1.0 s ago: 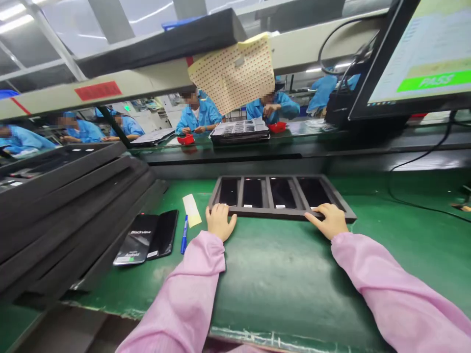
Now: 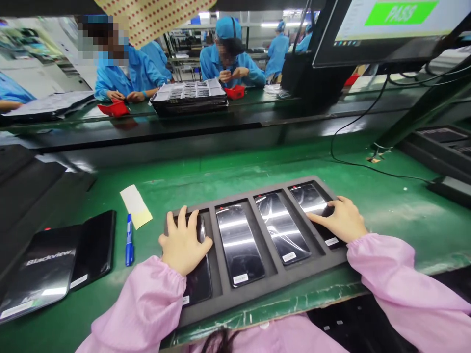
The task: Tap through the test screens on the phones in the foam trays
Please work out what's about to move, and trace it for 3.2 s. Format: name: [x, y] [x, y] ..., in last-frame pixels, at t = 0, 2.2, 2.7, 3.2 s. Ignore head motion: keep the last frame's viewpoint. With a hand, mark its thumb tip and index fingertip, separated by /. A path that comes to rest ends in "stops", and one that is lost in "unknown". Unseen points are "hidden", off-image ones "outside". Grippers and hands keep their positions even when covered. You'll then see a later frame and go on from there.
left hand: [204, 234]/[195, 213] [164, 302]/[165, 259] [183, 327]/[179, 278] [213, 266]/[218, 233]
right hand: [306, 213]/[324, 206] [299, 232]/[305, 220] [302, 240]/[294, 216] unknown

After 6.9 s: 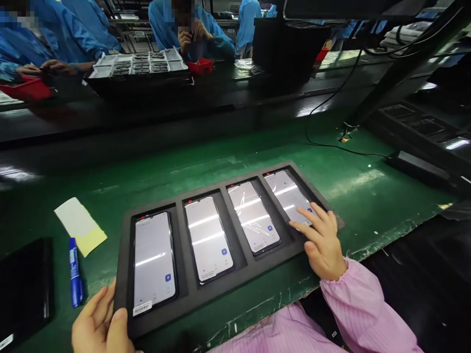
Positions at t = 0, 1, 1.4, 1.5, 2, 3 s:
left hand: [121, 305]/[107, 286] [159, 315]/[162, 290] [149, 306]/[151, 288] [158, 305]/[159, 286] [143, 323]/[142, 299] [135, 303]/[122, 284]
right hand: [307, 240]/[290, 224] [283, 278]/[266, 249] [331, 244]/[318, 225] [313, 251]/[301, 234] [283, 268]/[269, 255] [272, 242]/[266, 228]

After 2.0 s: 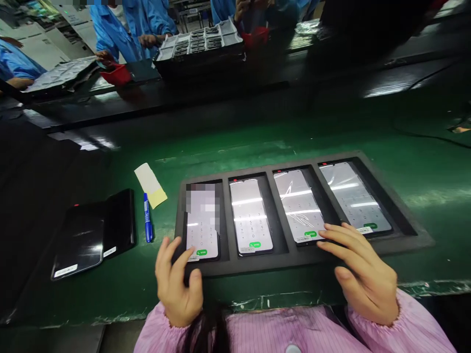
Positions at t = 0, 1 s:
left hand: [195, 266]/[195, 249] [188, 250]/[179, 233]
right hand: [336, 265]/[318, 248] [323, 235]/[314, 220]

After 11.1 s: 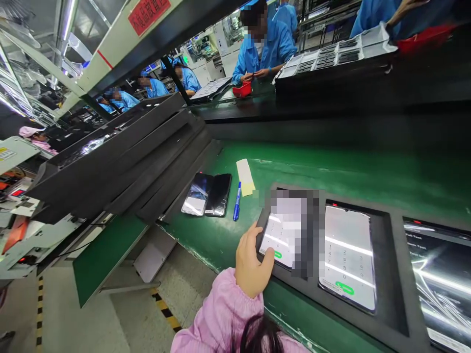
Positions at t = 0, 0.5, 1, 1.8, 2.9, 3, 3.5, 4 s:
left hand: [264, 249]/[261, 231] [264, 248]/[262, 231] [267, 250]/[261, 231] [273, 241]/[259, 224] [270, 241]/[258, 224] [270, 242]/[258, 224] [270, 248]/[262, 228] [270, 250]/[263, 228]

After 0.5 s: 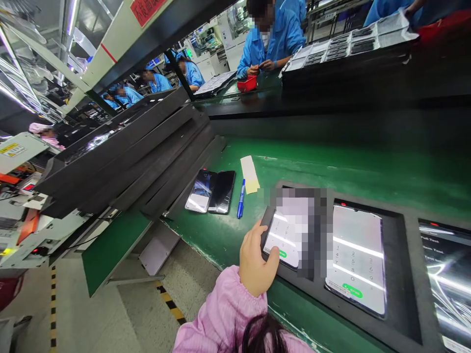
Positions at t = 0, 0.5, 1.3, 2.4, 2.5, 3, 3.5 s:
left hand: [269, 247]/[267, 229] [271, 249]/[266, 229] [278, 240]/[263, 222] [275, 240]/[262, 222] [275, 241]/[263, 222] [275, 247]/[267, 226] [275, 248]/[268, 227]

